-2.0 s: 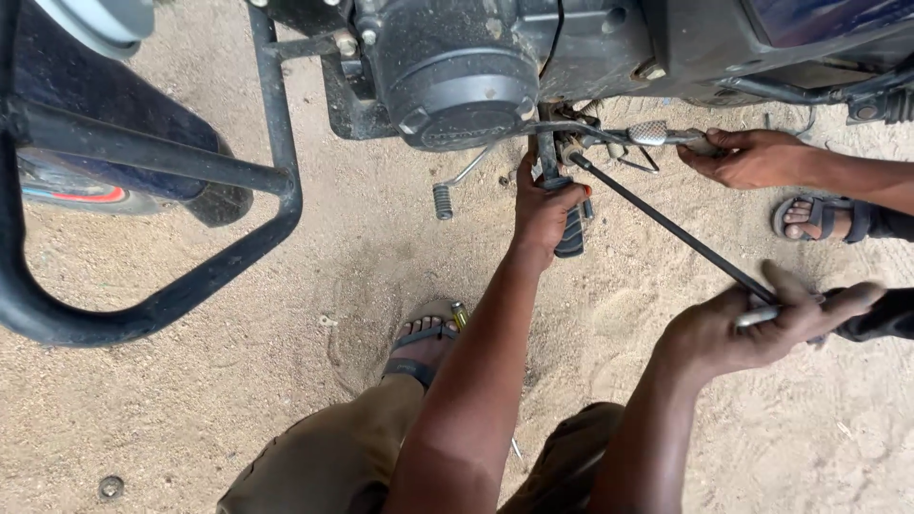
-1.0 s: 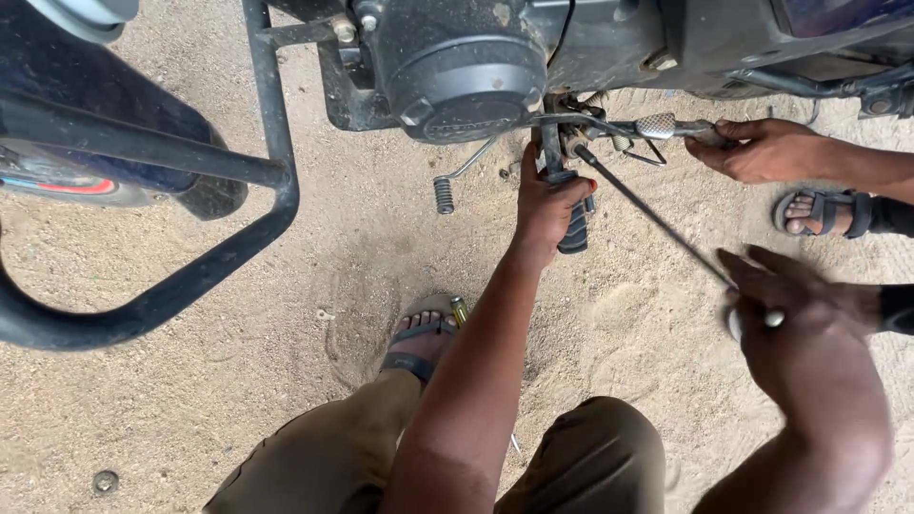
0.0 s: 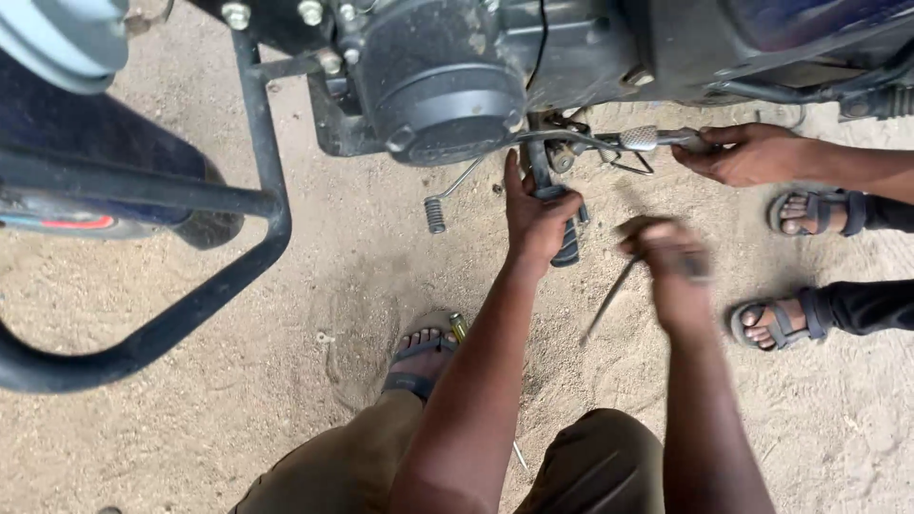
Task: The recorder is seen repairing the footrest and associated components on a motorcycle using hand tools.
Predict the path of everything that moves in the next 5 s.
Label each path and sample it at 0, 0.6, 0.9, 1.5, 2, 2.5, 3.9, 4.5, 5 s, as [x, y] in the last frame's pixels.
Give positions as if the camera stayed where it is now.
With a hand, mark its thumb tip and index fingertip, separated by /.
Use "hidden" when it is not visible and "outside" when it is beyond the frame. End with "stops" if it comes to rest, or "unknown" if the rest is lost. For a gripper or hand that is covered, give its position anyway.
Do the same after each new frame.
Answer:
T-handle socket wrench: [617, 286] [564, 321] stops
black metal side stand: [667, 137] [667, 137] [667, 137] [667, 137] [667, 137] [667, 137] hidden hidden [625, 170]
right hand: [658, 242]/[643, 235] [574, 199]/[572, 159] [558, 190]/[576, 141] [564, 195]/[566, 164] [560, 190]/[575, 159] [557, 191]/[570, 158] [587, 205]/[592, 168] [600, 202]/[593, 170] [587, 204]/[589, 170]

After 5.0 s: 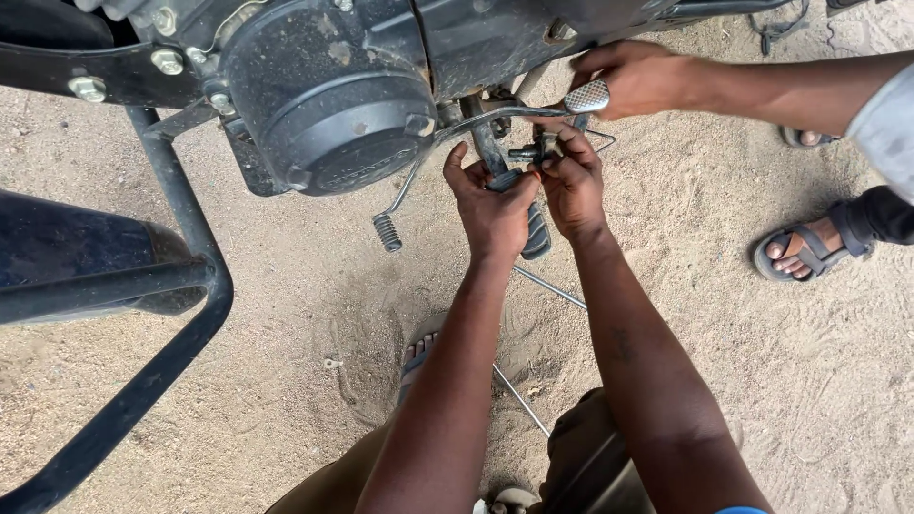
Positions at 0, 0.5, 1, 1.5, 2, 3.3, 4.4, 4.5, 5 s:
black metal side stand: [580, 126] [593, 122] [602, 128] [598, 134] [598, 134] [615, 152] [746, 220] [749, 214] outside
short metal pivot bolt: [524, 153] [526, 153] [530, 172] [526, 173] hidden hidden hidden hidden hidden
left hand: [530, 174]/[463, 145] [529, 175]/[466, 143] [529, 178]/[472, 144] [530, 176]/[475, 146] [535, 180]/[482, 153] [535, 175]/[486, 148] [525, 182]/[475, 164] stops
right hand: [554, 168]/[547, 130] [537, 167]/[543, 139] [539, 178]/[548, 147] [535, 193]/[534, 162] [648, 214]/[660, 207] [598, 170]/[590, 180] [732, 214]/[718, 218] [732, 212]/[719, 217] [713, 230]/[705, 221]

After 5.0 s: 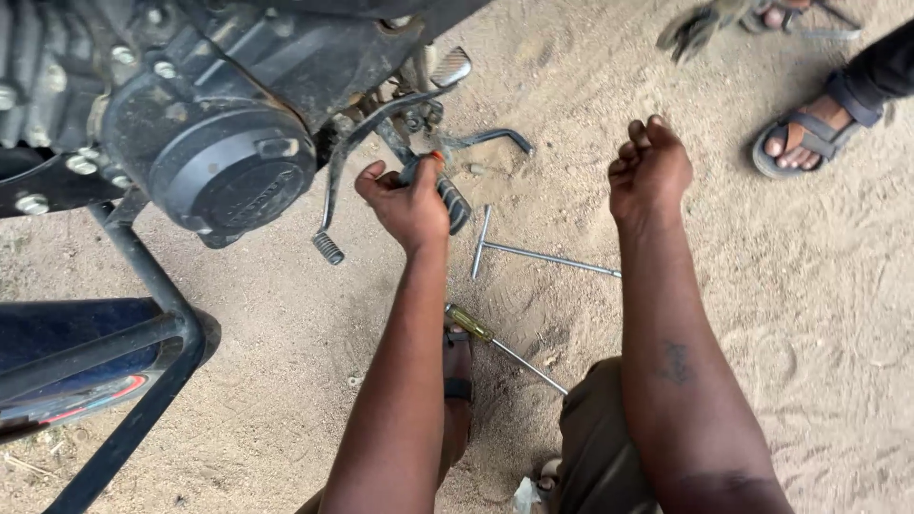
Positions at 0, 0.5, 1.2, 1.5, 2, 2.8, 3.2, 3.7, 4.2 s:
left hand: [431, 157]/[387, 159] [429, 162]/[389, 169] [421, 173]/[384, 176] [421, 175]/[387, 177] [425, 176]/[391, 176] [422, 166]/[389, 174] [420, 182]/[382, 190] [434, 152]/[402, 172] [448, 150]/[456, 194]
right hand: [661, 120]/[651, 115] [634, 132]/[634, 115] [568, 154]/[564, 147] [561, 164]/[556, 157] [555, 165]/[548, 163] [546, 159]/[542, 153] [561, 167]/[556, 155] [587, 135]/[582, 127] [576, 136]/[572, 131]

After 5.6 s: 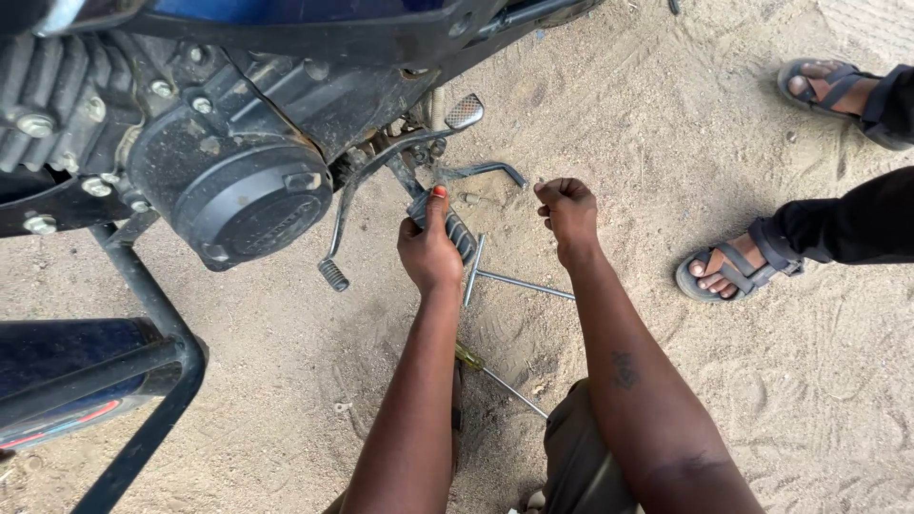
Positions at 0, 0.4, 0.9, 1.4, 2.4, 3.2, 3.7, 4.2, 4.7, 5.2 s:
left hand: [436, 186]/[440, 218] [437, 193]/[436, 215] [419, 211]/[419, 237] [416, 208]/[413, 225] [419, 187]/[413, 205] [434, 182]/[434, 191] [434, 181]/[437, 197] [443, 182]/[442, 198] stops
right hand: [539, 187]/[545, 189] [525, 215]/[539, 195] [646, 171]/[750, 120] outside [786, 166]/[818, 101] [530, 226]/[544, 212] [533, 208]/[538, 199] [496, 204]/[501, 212] [513, 191]/[518, 207] [542, 192]/[544, 179]

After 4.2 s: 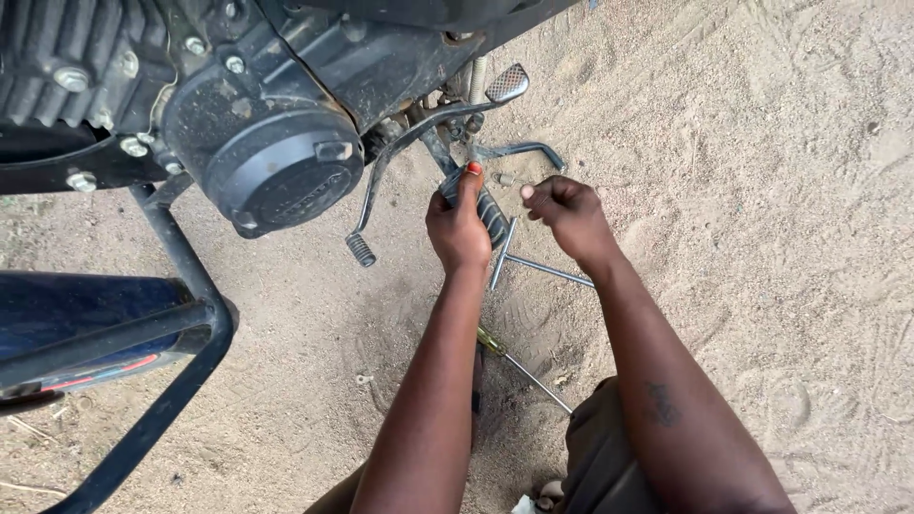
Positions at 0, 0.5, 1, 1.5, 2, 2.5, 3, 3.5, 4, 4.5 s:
left hand: [471, 166]/[471, 184] [473, 165]/[471, 176] [470, 165]/[472, 178] [468, 166]/[467, 172] [462, 164]/[456, 189] [470, 159]/[457, 204] [469, 163]/[454, 202] [467, 162]/[456, 199] stops
right hand: [527, 191]/[532, 199] [545, 177]/[551, 194] [577, 179]/[580, 166] [582, 180]/[578, 169] [609, 178]/[606, 169] [602, 178]/[598, 170] [594, 179]/[591, 175] stops

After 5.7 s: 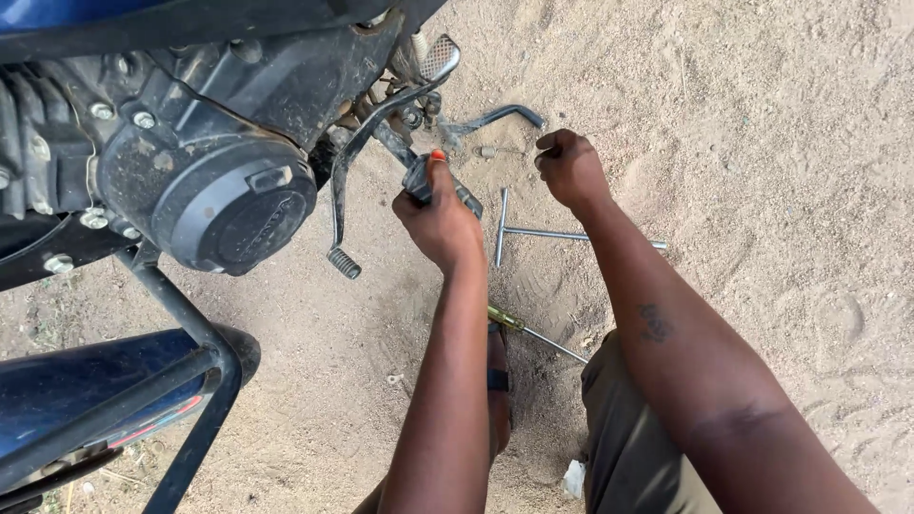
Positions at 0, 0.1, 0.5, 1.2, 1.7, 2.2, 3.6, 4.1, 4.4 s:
metal spring with hooked ends: [488, 151] [488, 151] [491, 135] [498, 100] [467, 101] [488, 97] [429, 149] stops
left hand: [435, 158]/[428, 188] [434, 158]/[424, 186] [440, 177]/[437, 187] [421, 157]/[418, 179] [417, 160]/[416, 184] stops
right hand: [541, 158]/[540, 146] [527, 159]/[532, 153] [492, 159]/[491, 157] [500, 115]/[506, 107] [488, 87]/[492, 82] [469, 114]/[481, 90] [450, 155]/[450, 137] [434, 156]/[432, 131] [445, 162]/[437, 143]

